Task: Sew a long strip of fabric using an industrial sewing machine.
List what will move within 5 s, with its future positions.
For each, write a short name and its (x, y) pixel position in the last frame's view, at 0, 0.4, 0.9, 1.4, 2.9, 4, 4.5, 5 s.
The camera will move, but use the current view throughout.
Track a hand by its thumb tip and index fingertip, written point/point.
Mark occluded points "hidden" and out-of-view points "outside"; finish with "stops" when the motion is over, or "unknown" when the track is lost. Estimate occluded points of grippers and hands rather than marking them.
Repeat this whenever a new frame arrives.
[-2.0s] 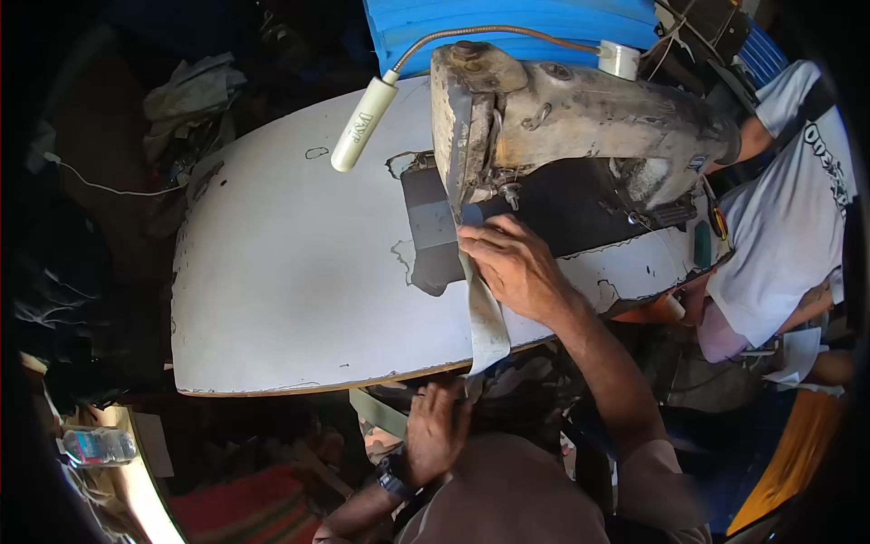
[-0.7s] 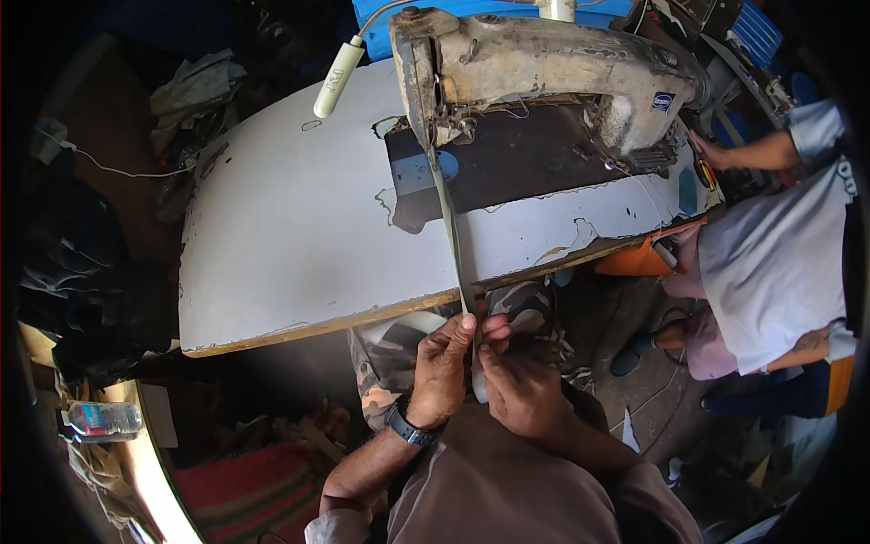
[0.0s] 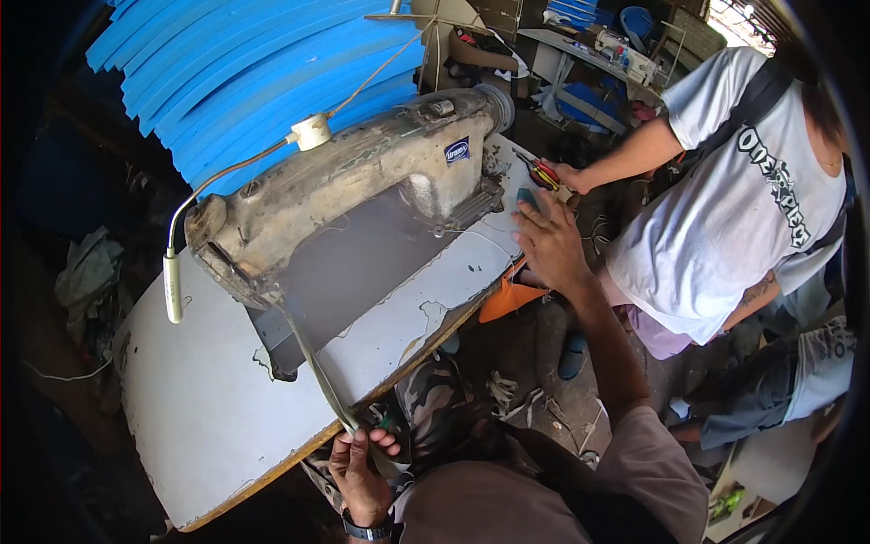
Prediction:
long grey-green fabric strip: (314, 367) (331, 365) (334, 379) (318, 370) (312, 349) (318, 357) (329, 367) (332, 362)
left hand: (354, 434)/(360, 435) (375, 436)/(378, 437) (373, 437)/(375, 436) (359, 439)/(363, 439) (368, 441)/(367, 437) (365, 439)/(362, 433) (305, 375)/(310, 344) (312, 375)/(318, 344)
right hand: (519, 233)/(518, 209) (469, 287)/(460, 268) (335, 358)/(310, 343) (347, 386)/(329, 382) (335, 367)/(331, 365) (371, 403)/(339, 387) (369, 409)/(351, 398) (384, 409)/(363, 401)

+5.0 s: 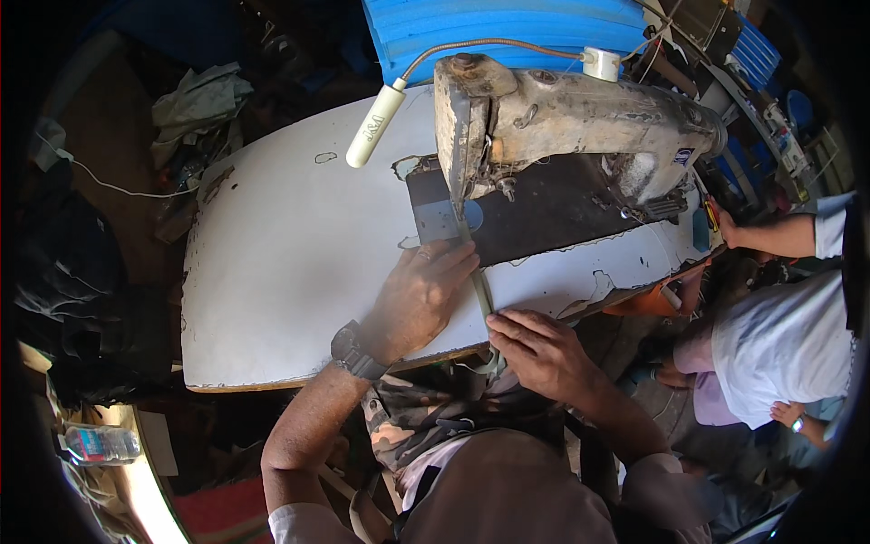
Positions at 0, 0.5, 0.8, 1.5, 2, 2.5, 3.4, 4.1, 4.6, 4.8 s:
long grey-green fabric strip: (480, 283) (478, 280) (478, 279) (476, 274) (467, 243) (469, 219) (354, 226) (339, 296) (406, 203) (442, 215)
left hand: (448, 287)/(473, 258) (448, 284)/(470, 250) (455, 287)/(471, 254) (457, 279)/(469, 248) (421, 310)/(445, 274) (399, 253)/(405, 236) (194, 246)/(218, 238) (201, 353)/(225, 301) (482, 457)/(521, 438) (489, 457)/(532, 445)
right hand: (507, 351)/(494, 335) (505, 343)/(490, 320) (504, 331)/(490, 312) (498, 303)/(482, 284) (490, 275)/(476, 260) (499, 263)/(482, 249) (496, 248)/(482, 238) (445, 281)/(425, 262) (473, 381)/(458, 359) (488, 397)/(479, 370)

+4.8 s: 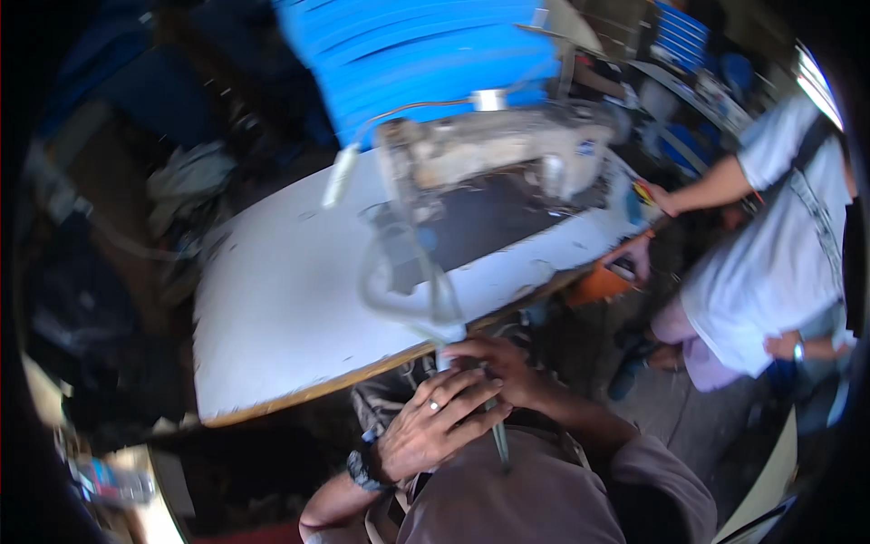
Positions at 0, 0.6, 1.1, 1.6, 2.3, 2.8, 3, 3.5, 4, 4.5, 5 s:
long grey-green fabric strip: (394, 238) (399, 227) (415, 245) (417, 251) (417, 254) (421, 263) (420, 261) (414, 247) stops
left hand: (474, 432)/(506, 409) (237, 285)/(208, 253) (442, 356)/(471, 347) (428, 354)/(472, 344) (433, 353)/(454, 351) (431, 356)/(451, 349) (433, 354)/(451, 351) (442, 358)/(436, 359) (443, 358)/(433, 352) (442, 363)/(441, 358) (449, 359)/(449, 357)
right hand: (462, 381)/(447, 356) (459, 359)/(464, 347) (479, 400)/(468, 405) (479, 405)/(485, 415) (487, 367)/(485, 360) (460, 343)/(440, 329) (459, 343)/(441, 330) (439, 287)/(426, 284) (433, 302)/(439, 299) (447, 335)/(449, 326) (429, 262)/(420, 258)

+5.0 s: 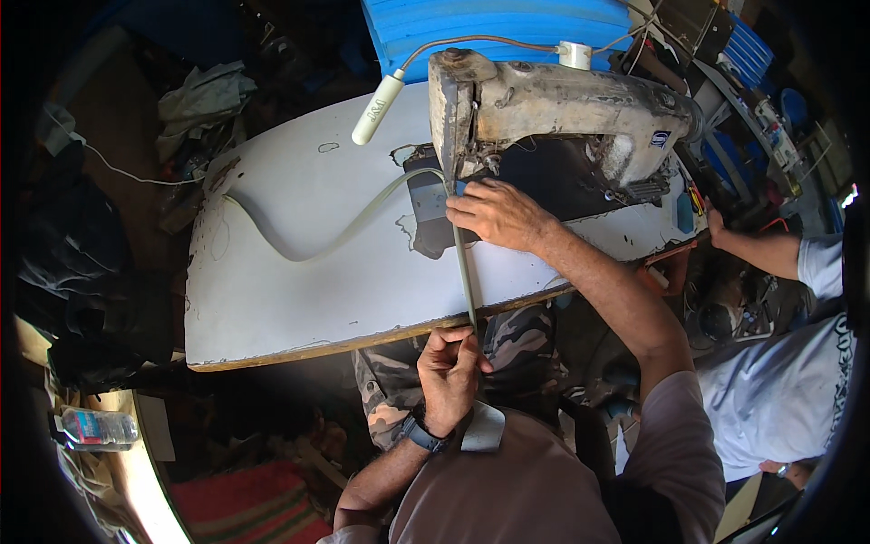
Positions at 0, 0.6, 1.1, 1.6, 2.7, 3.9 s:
long grey-green fabric strip: (450, 194) (452, 199) (449, 193) (450, 193) (440, 177) (440, 169)
left hand: (469, 336)/(470, 332) (473, 338)/(472, 334) (468, 331)/(475, 325) (442, 267)/(464, 238) (443, 262)/(464, 233) (438, 272)/(445, 241)
right hand: (465, 219)/(454, 212) (487, 279)/(467, 259) (486, 295)/(472, 282) (487, 299)/(477, 286) (486, 280)/(476, 260) (481, 238)/(469, 225)

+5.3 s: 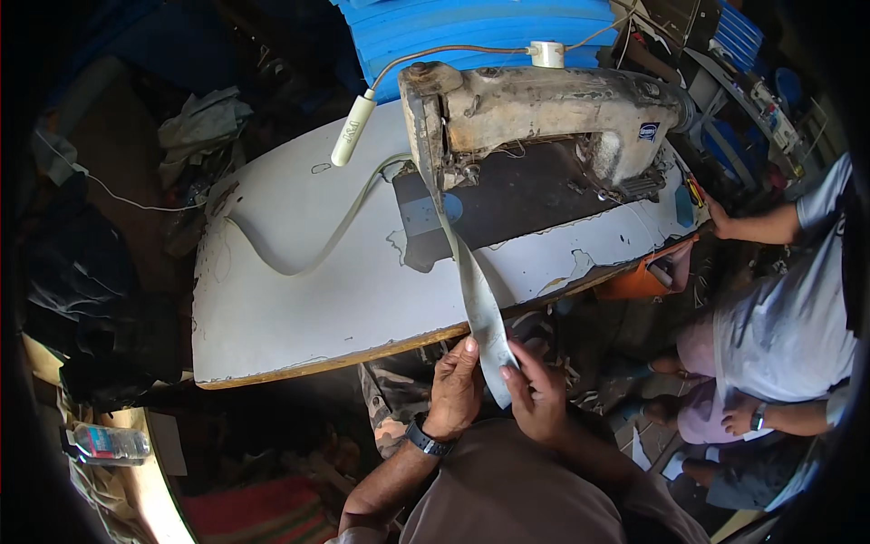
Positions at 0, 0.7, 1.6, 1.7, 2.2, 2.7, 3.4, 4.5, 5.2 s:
long grey-green fabric strip: (438, 201) (440, 212) (438, 210) (440, 210) (430, 191) (430, 191) (430, 193) (396, 157) (387, 159)
left hand: (468, 340)/(495, 327) (457, 343)/(456, 343) (444, 338)/(438, 340) (445, 337)/(438, 339) (476, 343)/(473, 346) (477, 345)/(472, 349) (474, 342)/(470, 347) (421, 269)/(452, 236) (434, 283)/(454, 252)
right hand: (503, 370)/(506, 343) (492, 268)/(484, 260) (450, 295)/(455, 290) (455, 295)/(459, 290) (465, 240)/(455, 236) (474, 269)/(458, 262) (473, 284)/(452, 254) (474, 308)/(460, 287) (490, 317)/(478, 301)

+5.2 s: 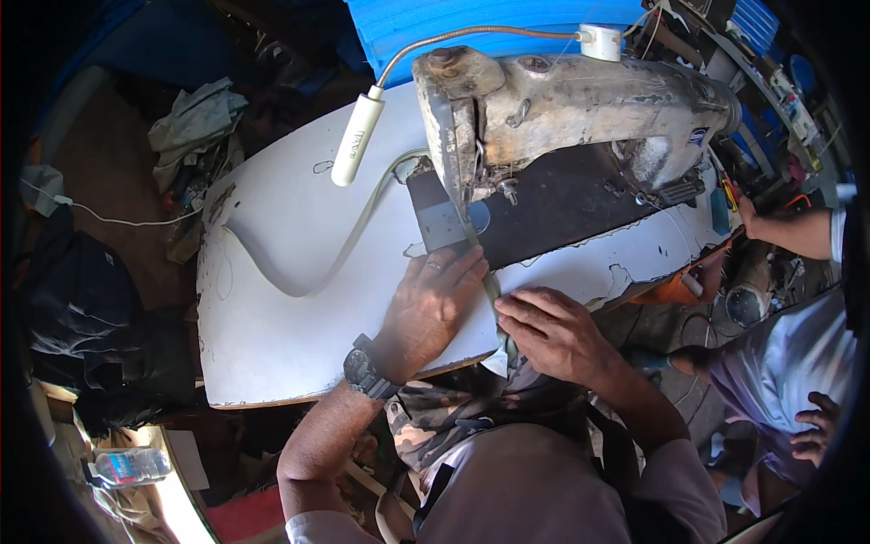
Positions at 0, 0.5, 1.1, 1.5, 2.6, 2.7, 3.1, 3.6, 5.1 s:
long grey-green fabric strip: (401, 159) (400, 156) (401, 143) (397, 137) (385, 147) (388, 143) (388, 140) stops
left hand: (459, 298)/(480, 264) (464, 290)/(479, 256) (465, 290)/(479, 254) (444, 276)/(458, 245) (447, 252)/(470, 241) (451, 254)/(472, 242) (452, 255)/(463, 240) (448, 280)/(477, 250) (440, 273)/(461, 241)
right hand: (520, 335)/(507, 320) (519, 326)/(508, 307) (515, 306)/(499, 290) (509, 296)/(491, 280) (508, 300)/(488, 281) (509, 299)/(491, 280) (508, 299)/(491, 278) (503, 294)/(486, 276) (495, 281)/(483, 258)

